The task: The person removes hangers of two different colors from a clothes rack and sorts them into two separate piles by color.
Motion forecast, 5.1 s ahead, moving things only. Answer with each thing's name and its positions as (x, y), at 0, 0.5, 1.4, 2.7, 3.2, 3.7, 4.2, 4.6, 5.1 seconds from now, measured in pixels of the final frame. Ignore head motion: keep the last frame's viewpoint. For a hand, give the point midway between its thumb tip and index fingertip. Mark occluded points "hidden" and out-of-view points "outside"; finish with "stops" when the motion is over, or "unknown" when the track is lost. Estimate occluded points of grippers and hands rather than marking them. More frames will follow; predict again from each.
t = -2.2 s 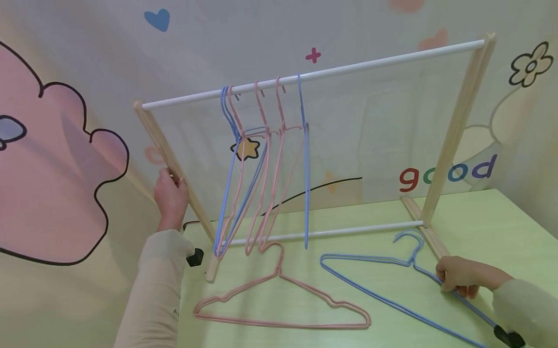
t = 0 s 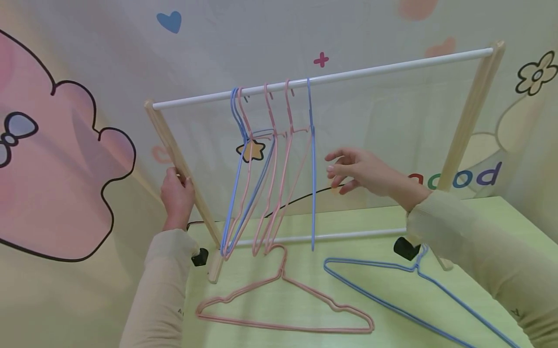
blue wire hanger: (314, 170) (314, 170) (354, 161) (423, 215) (427, 249) (424, 268) (422, 279) (421, 284) (417, 288)
right hand: (326, 166) (308, 161) (350, 160) (435, 217) (440, 244) (441, 264) (442, 276) (440, 280) (439, 281)

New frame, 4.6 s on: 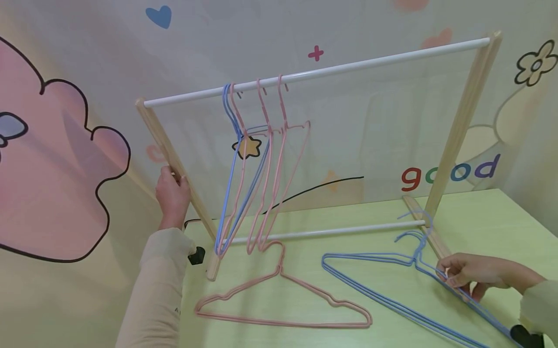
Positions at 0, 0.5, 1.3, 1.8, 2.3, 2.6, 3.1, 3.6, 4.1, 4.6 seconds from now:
blue wire hanger: (416, 280) (411, 284) (402, 287) stops
pink wire hanger: (286, 165) (286, 165) (286, 165) (286, 165) (286, 165) (286, 165) (286, 165) (283, 163) (311, 150) (352, 161)
right hand: (437, 275) (436, 276) (395, 237) (349, 193) (320, 170) (306, 161) (286, 154) (281, 152) (305, 145) (346, 157)

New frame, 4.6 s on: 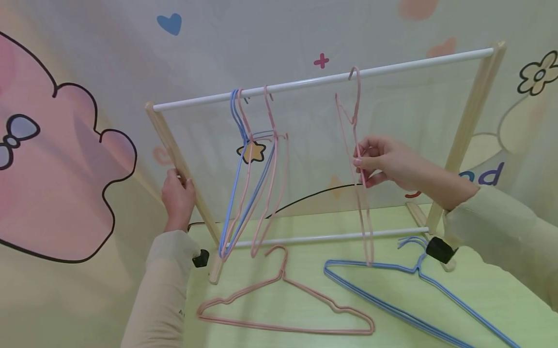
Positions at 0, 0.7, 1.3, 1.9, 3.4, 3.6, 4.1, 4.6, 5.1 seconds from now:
pink wire hanger: (357, 166) (381, 191) (371, 227) (346, 255) (283, 294) (281, 295) (279, 297) (283, 297) (284, 298)
right hand: (351, 162) (389, 191) (388, 222) (362, 246) (302, 275) (299, 277) (296, 279) (303, 279) (304, 278)

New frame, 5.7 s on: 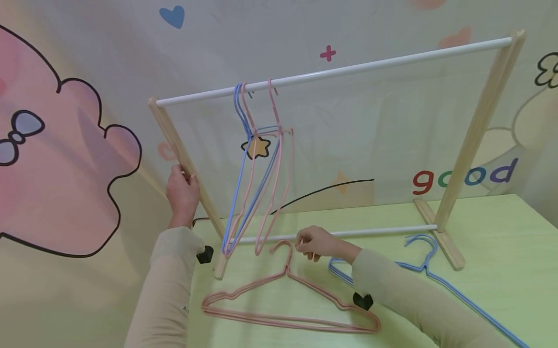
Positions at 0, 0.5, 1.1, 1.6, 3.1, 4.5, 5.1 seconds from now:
pink wire hanger: (280, 171) (280, 171) (280, 171) (271, 172) (339, 186) (347, 241) (314, 267)
right hand: (298, 243) (297, 209) (287, 173) (276, 158) (338, 183) (359, 235) (333, 255)

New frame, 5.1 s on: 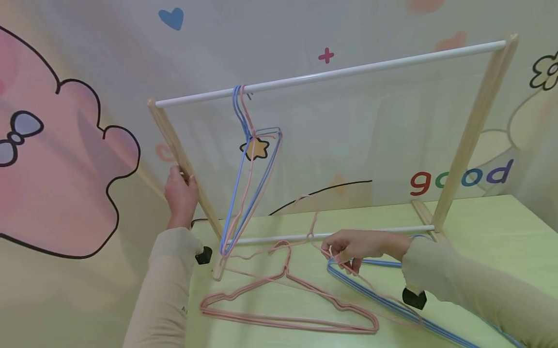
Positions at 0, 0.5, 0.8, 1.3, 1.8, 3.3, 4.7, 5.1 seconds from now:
pink wire hanger: (312, 268) (291, 283) (285, 287) (280, 291) (285, 292) (288, 291) (287, 295) (287, 295)
pink wire hanger: (252, 173) (252, 173) (252, 173) (252, 173) (252, 173) (252, 173) (255, 158) (279, 163)
right hand: (331, 255) (310, 267) (304, 271) (297, 274) (297, 272) (279, 220) (254, 160) (278, 166)

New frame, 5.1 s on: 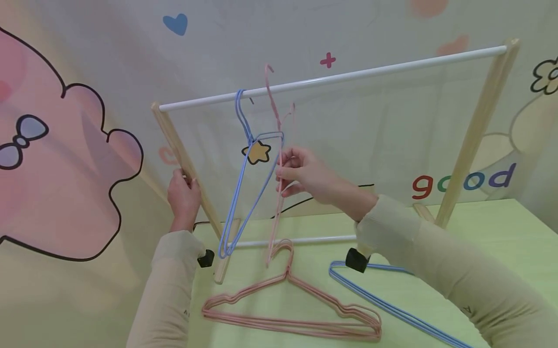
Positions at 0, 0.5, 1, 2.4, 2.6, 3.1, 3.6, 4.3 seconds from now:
pink wire hanger: (281, 166) (324, 179) (343, 202) (326, 257) (312, 266) (294, 285) (286, 293) (290, 297)
right hand: (280, 169) (326, 183) (350, 208) (347, 254) (338, 260) (319, 273) (306, 275) (312, 279)

